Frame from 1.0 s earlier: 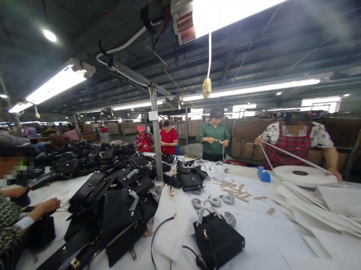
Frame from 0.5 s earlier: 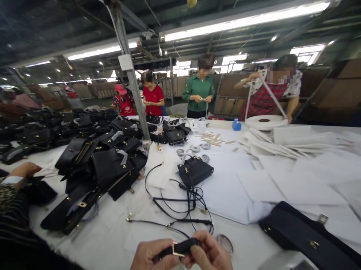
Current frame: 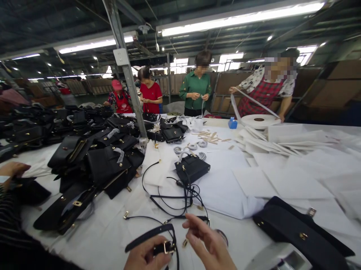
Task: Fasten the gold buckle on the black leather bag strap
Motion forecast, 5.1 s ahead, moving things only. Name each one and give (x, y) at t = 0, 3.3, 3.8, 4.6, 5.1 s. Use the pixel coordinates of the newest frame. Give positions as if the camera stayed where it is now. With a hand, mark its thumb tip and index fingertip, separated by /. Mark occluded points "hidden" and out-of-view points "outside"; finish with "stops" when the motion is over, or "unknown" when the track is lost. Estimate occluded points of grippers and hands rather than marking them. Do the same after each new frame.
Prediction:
black leather strap with gold buckle: (167, 247) (236, 223) (226, 221) (218, 213) (212, 213)
right hand: (192, 234)/(187, 215) (272, 242)/(267, 222) (284, 245)/(282, 224) (273, 235)/(271, 217) (260, 231)/(254, 215)

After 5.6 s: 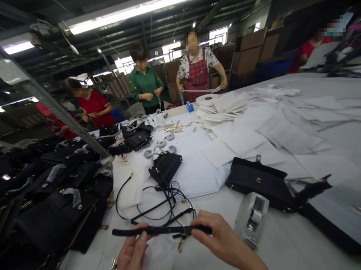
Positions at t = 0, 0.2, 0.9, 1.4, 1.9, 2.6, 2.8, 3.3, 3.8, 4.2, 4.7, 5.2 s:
black leather strap with gold buckle: (184, 229) (186, 229) (176, 236) (175, 232) (174, 243) (163, 245) (163, 244) (161, 242) (161, 249) (165, 243) (165, 243) (157, 250)
left hand: (146, 230)/(145, 225) (146, 231)/(145, 226) (154, 236)/(152, 227) (146, 237)/(141, 222) (173, 253)/(175, 248) (157, 250)/(157, 241) (156, 250)/(156, 238) (155, 249)/(156, 245) (163, 250)/(164, 249) (161, 247)/(161, 248) (163, 246)/(161, 251) (157, 250)/(158, 243)
right hand: (194, 229)/(190, 230) (192, 229)/(187, 230) (174, 236)/(178, 229) (183, 236)/(177, 233) (177, 243)/(174, 225) (178, 236)/(177, 222) (178, 234)/(177, 221) (175, 232)/(174, 226) (161, 248)/(153, 246) (173, 221)/(175, 225) (175, 219)/(179, 226) (161, 253)/(155, 248)

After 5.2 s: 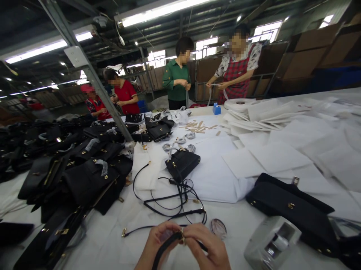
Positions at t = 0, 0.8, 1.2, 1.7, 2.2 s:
left hand: (181, 236)/(180, 229) (179, 237)/(183, 237) (177, 232)/(181, 232) (178, 238)/(183, 240) (175, 239)/(176, 244)
right hand: (186, 239)/(181, 233) (184, 233)/(183, 233) (190, 229)/(189, 229) (186, 234)/(186, 239) (185, 237)/(180, 238)

